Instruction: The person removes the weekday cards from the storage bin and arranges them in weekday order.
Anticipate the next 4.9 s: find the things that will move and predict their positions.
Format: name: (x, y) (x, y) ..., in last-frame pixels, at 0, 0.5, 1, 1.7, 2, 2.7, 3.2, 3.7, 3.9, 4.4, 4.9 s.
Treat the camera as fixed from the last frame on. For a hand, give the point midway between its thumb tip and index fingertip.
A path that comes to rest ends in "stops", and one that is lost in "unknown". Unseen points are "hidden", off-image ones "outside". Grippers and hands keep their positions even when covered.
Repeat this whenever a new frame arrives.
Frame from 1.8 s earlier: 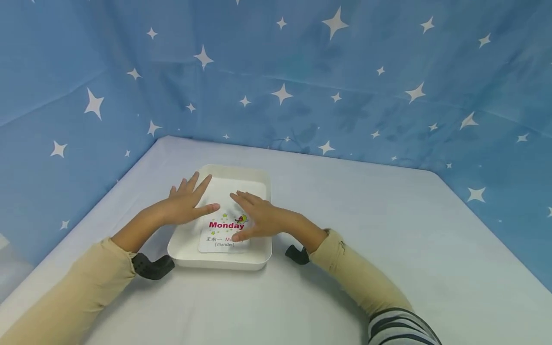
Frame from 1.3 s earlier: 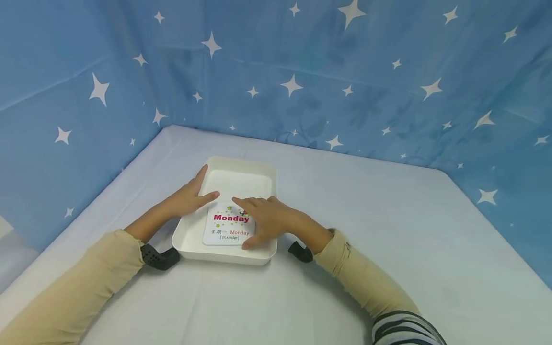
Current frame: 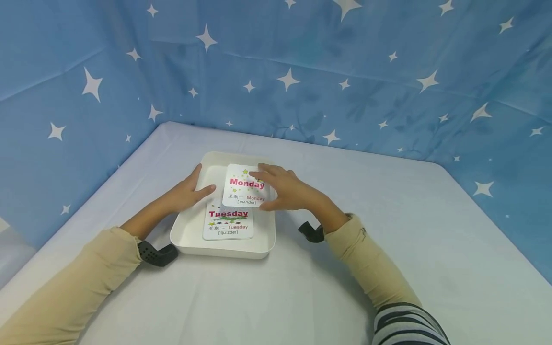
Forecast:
white Monday card: (246, 187) (270, 172) (287, 169) (295, 176) (293, 182) (291, 186) stops
right hand: (258, 192) (282, 182) (297, 180) (306, 185) (304, 191) (302, 195) (302, 196) (302, 195) (302, 195) (302, 196) (298, 186)

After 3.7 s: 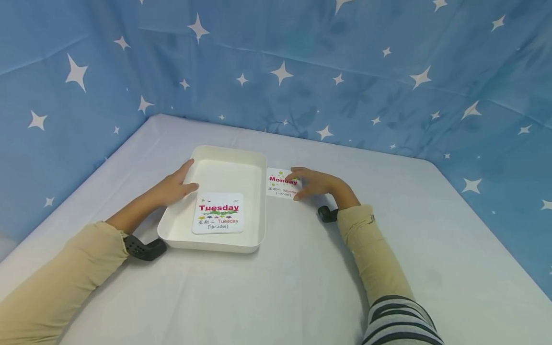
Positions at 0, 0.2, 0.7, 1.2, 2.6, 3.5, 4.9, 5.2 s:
white Tuesday card: (218, 213) (218, 213) (218, 213) (218, 213) (218, 210) (266, 175) (321, 188) (321, 188)
right hand: (295, 190) (295, 190) (295, 191) (291, 181) (227, 211) (279, 183) (333, 198) (333, 199)

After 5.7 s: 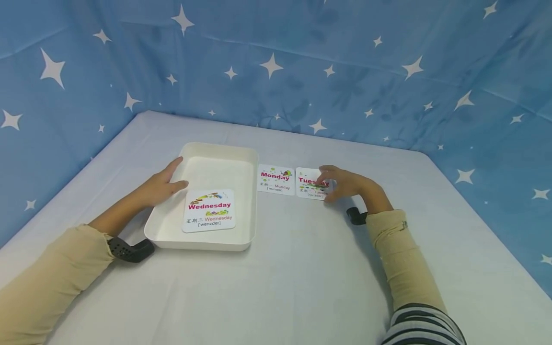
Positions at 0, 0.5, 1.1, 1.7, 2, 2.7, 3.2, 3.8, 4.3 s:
white Wednesday card: (209, 210) (209, 210) (209, 210) (209, 210) (207, 209) (208, 208) (219, 186) (289, 169) (314, 179)
right hand: (326, 194) (325, 194) (302, 179) (226, 187) (217, 205) (220, 209) (237, 193) (300, 180) (327, 186)

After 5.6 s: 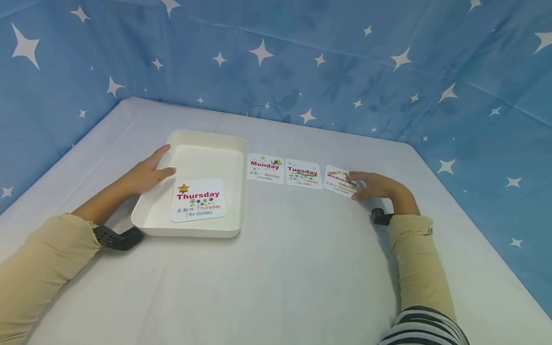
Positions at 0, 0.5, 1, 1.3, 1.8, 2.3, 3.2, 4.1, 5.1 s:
white Thursday card: (198, 200) (198, 200) (198, 200) (198, 200) (198, 200) (198, 200) (197, 200) (199, 197) (264, 169)
right hand: (353, 187) (355, 187) (352, 181) (351, 179) (338, 176) (270, 169) (206, 195) (208, 198) (275, 177)

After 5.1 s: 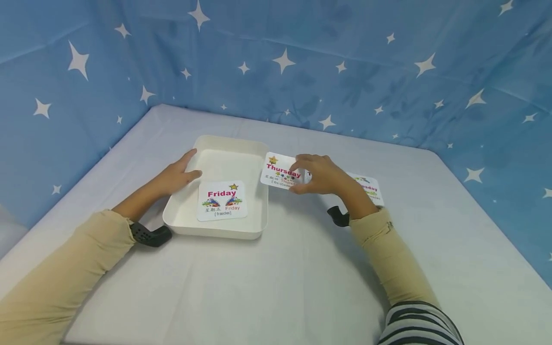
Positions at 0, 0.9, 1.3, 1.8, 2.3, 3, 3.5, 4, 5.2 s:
white Thursday card: (284, 172) (286, 201) stops
right hand: (295, 181) (294, 207) (291, 210) stops

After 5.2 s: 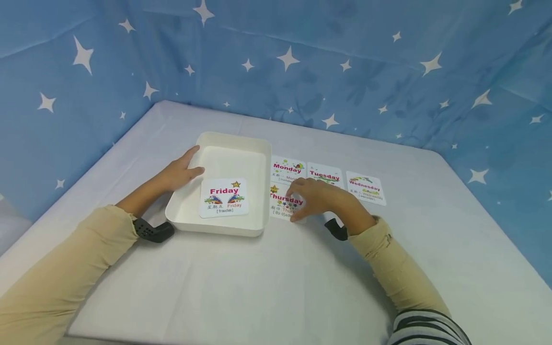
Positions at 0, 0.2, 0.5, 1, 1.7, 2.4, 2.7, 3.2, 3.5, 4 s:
white Friday card: (224, 197) (224, 197) (224, 197) (222, 198) (225, 192) (264, 175) (293, 179) (336, 203) (332, 207) (329, 209)
right hand: (292, 209) (293, 201) (266, 174) (227, 193) (228, 195) (271, 179) (303, 183) (343, 204) (340, 213) (337, 220)

